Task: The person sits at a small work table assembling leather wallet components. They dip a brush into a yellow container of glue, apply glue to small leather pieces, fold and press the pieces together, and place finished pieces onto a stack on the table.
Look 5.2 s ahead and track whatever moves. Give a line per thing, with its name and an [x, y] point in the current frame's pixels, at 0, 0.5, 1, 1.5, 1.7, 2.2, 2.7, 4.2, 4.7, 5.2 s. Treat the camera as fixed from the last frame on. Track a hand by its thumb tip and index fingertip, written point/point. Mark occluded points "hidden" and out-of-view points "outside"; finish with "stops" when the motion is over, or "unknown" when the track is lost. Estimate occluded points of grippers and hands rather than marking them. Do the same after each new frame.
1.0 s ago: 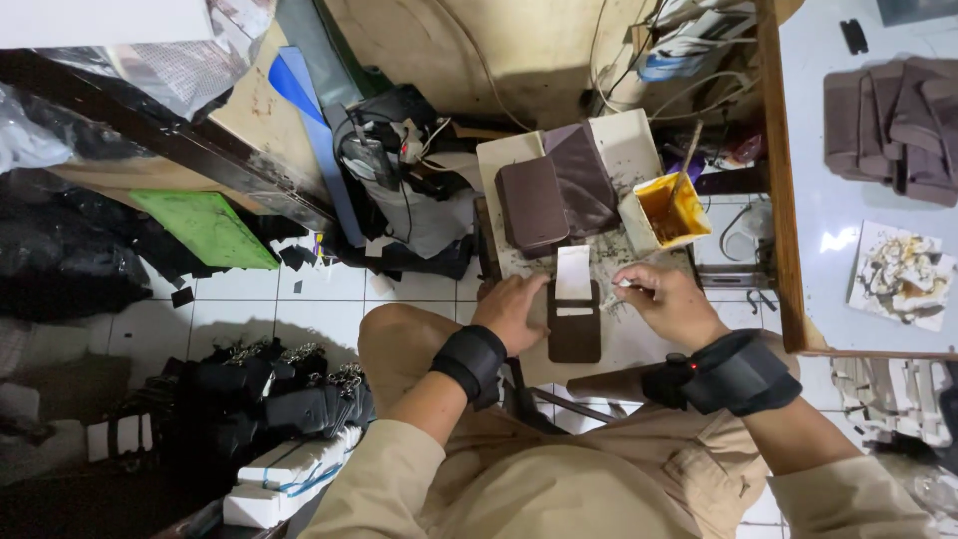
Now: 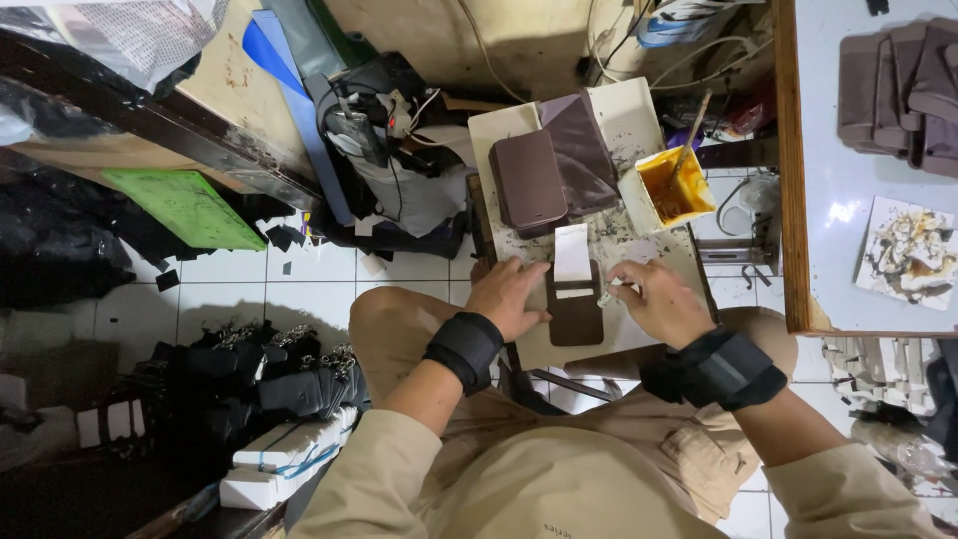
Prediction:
small white glue tube: [620, 283] [621, 305] [588, 290] [597, 284] [577, 286] [573, 285] [567, 320] [625, 244] stops
thin brown lining piece: [579, 151] [579, 151] [579, 151] [579, 151] [579, 151] [579, 151] [579, 151] [596, 129] [646, 253] [615, 337]
left hand: [550, 313]/[546, 265] [548, 309]/[546, 264] [539, 280]/[557, 265] [535, 284]/[557, 267] [541, 280]/[557, 268] [540, 289]/[558, 269] [535, 286]/[549, 272] [600, 207]/[597, 174] [603, 340]/[623, 300] [582, 316]/[576, 302]
right hand: [616, 295]/[611, 283] [618, 315]/[611, 298] [589, 297]/[580, 282] [600, 290]/[592, 273] [579, 294]/[570, 278] [574, 293]/[568, 279] [571, 325]/[565, 314] [644, 294]/[644, 272] [644, 278]/[625, 272] [605, 327]/[608, 330]

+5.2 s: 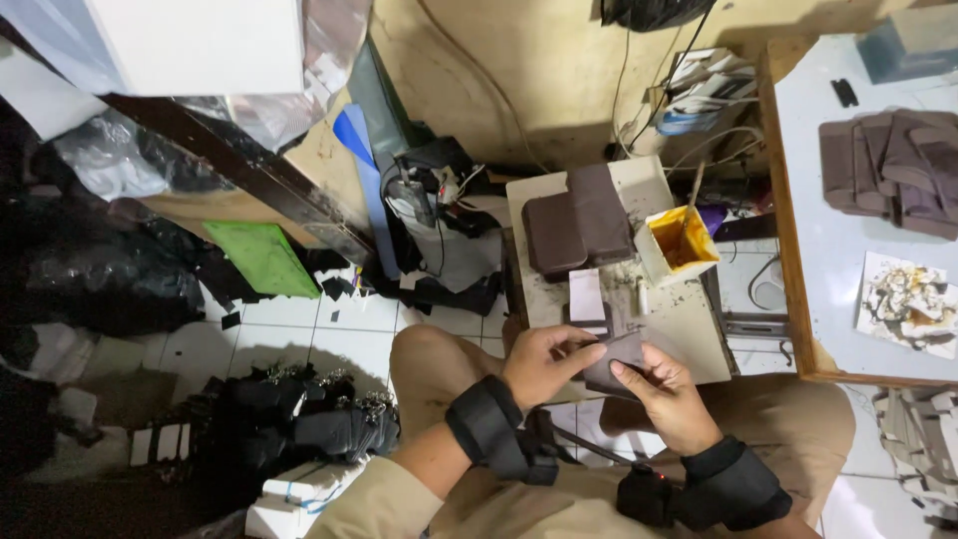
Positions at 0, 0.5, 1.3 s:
thin brown lining piece: [617, 364] [622, 368] [622, 384]
left hand: [595, 354]/[591, 344] [586, 351]/[573, 369] [597, 383]/[600, 390]
right hand: [619, 371]/[622, 373] [639, 348]/[637, 357] [636, 378]/[648, 337]

